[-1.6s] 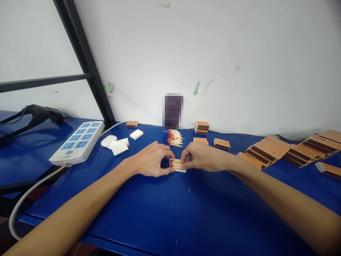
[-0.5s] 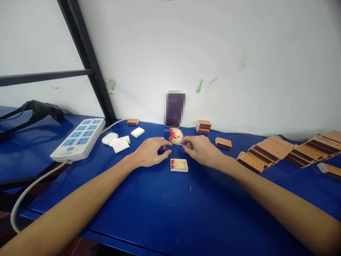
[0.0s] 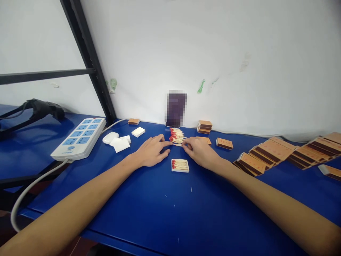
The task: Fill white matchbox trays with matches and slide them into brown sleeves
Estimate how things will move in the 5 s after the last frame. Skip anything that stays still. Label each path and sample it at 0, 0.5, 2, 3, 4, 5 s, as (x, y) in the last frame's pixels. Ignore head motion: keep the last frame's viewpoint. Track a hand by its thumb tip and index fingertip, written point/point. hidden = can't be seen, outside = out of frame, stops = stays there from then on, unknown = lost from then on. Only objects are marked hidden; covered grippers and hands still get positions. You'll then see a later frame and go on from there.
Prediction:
small bunch of red-tipped matches: (177, 144) (178, 145) (177, 149) (175, 151) stops
left hand: (171, 150)/(174, 143) (170, 150)/(175, 145) (172, 148)/(172, 146) (167, 147)/(173, 146) (176, 151)/(171, 152) (175, 150)/(173, 151)
right hand: (184, 146)/(183, 149) (184, 146)/(179, 142) (182, 148)/(179, 149) (180, 155)/(178, 151) (179, 152)/(181, 156) (179, 150)/(180, 154)

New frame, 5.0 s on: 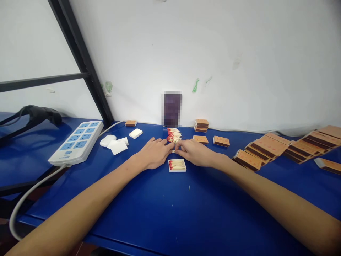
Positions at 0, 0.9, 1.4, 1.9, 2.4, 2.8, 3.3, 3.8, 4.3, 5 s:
small bunch of red-tipped matches: (174, 151) (174, 149) (177, 163) (176, 164) (177, 166) (178, 163) (179, 162) (179, 161) hidden hidden
left hand: (172, 151)/(170, 151) (171, 151)/(169, 152) (175, 170)/(170, 162) (171, 161)/(163, 163) (173, 162)/(164, 164) (172, 177)/(160, 170) (172, 164)/(168, 167) (175, 147)/(171, 152) (173, 171)/(170, 156) (174, 166)/(173, 160)
right hand: (176, 150)/(178, 153) (177, 149)/(180, 152) (182, 163)/(184, 167) (178, 159)/(179, 162) (178, 173)/(178, 165) (180, 172)/(181, 164) (179, 169)/(182, 161) (177, 144)/(177, 147) (179, 161)/(175, 162) (204, 142)/(198, 139)

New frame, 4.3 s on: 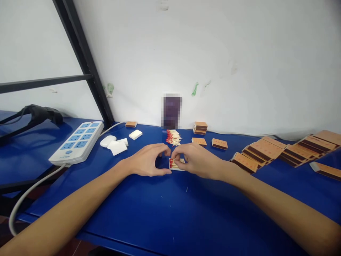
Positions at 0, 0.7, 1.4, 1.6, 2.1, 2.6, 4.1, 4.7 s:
white matchbox tray with matches: (177, 165) (178, 162) (176, 157) (175, 158) (175, 157) (173, 158) hidden hidden
brown matchbox sleeve: (199, 142) (197, 142) (190, 159) (190, 159) (189, 158) (182, 158) hidden hidden
left hand: (171, 172)/(169, 158) (173, 167)/(173, 161) (171, 162)/(172, 154) (170, 162)/(174, 152) (170, 161)/(176, 156) (172, 163)/(179, 148) (173, 158)/(165, 163) (141, 132)/(140, 133)
right hand: (178, 163)/(174, 163) (203, 144)/(198, 141) (195, 166)/(183, 151) (194, 167)/(183, 152) (191, 166)/(183, 152) (185, 164)/(177, 152) (261, 169)/(230, 156) (226, 149)/(214, 135)

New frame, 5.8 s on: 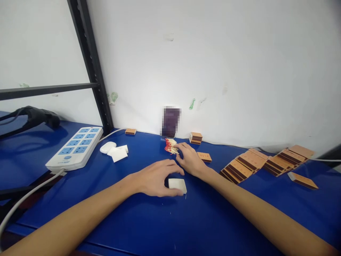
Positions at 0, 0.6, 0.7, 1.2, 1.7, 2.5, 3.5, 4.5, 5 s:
left hand: (182, 191)/(184, 176) (164, 153)/(167, 145) (166, 147)/(169, 142) (175, 138)/(173, 140) (175, 140)/(173, 140) (173, 144)/(174, 144) (164, 155)/(159, 156) (166, 160)/(161, 160) (163, 158)/(166, 161)
right hand: (179, 154)/(173, 148) (177, 156)/(174, 156) (177, 156)/(173, 156) (174, 156)/(172, 154) (173, 157)/(172, 155) (174, 157)/(172, 158) (177, 162)/(174, 162) (177, 162)/(175, 164) (181, 163)/(179, 164)

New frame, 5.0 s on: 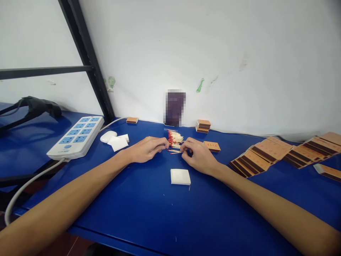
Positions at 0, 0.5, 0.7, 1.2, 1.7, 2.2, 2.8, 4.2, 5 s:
left hand: (164, 147)/(167, 151) (165, 153)/(170, 153) (168, 150)/(169, 150) (161, 144)/(164, 144) (163, 151)/(167, 148) (170, 153)/(170, 154) (170, 152)/(171, 153) (168, 151)/(175, 148) (167, 149)/(172, 145)
right hand: (184, 152)/(182, 154) (182, 153)/(182, 155) (181, 153)/(181, 153) (181, 154)/(179, 156) (181, 151)/(178, 151) (181, 150)/(177, 152) (181, 152)/(178, 155) (182, 150)/(177, 152) (182, 149)/(176, 146)

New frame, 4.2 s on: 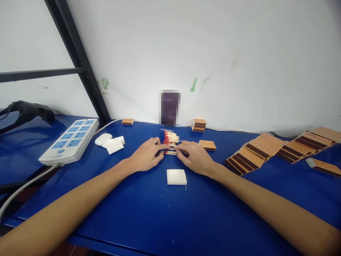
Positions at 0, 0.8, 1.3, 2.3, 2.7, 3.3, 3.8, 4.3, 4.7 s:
left hand: (164, 152)/(171, 148) (163, 150)/(168, 145) (163, 150)/(167, 146) (163, 151)/(168, 147) (163, 150)/(168, 148) (161, 150)/(169, 145) (167, 153)/(168, 150) (168, 154)/(166, 153) (169, 157)/(172, 151)
right hand: (178, 150)/(173, 152) (178, 149)/(173, 147) (178, 149)/(173, 148) (180, 149)/(173, 148) (179, 148)/(173, 147) (179, 149)/(172, 149) (175, 154)/(172, 150) (175, 154)/(173, 158) (176, 155)/(175, 159)

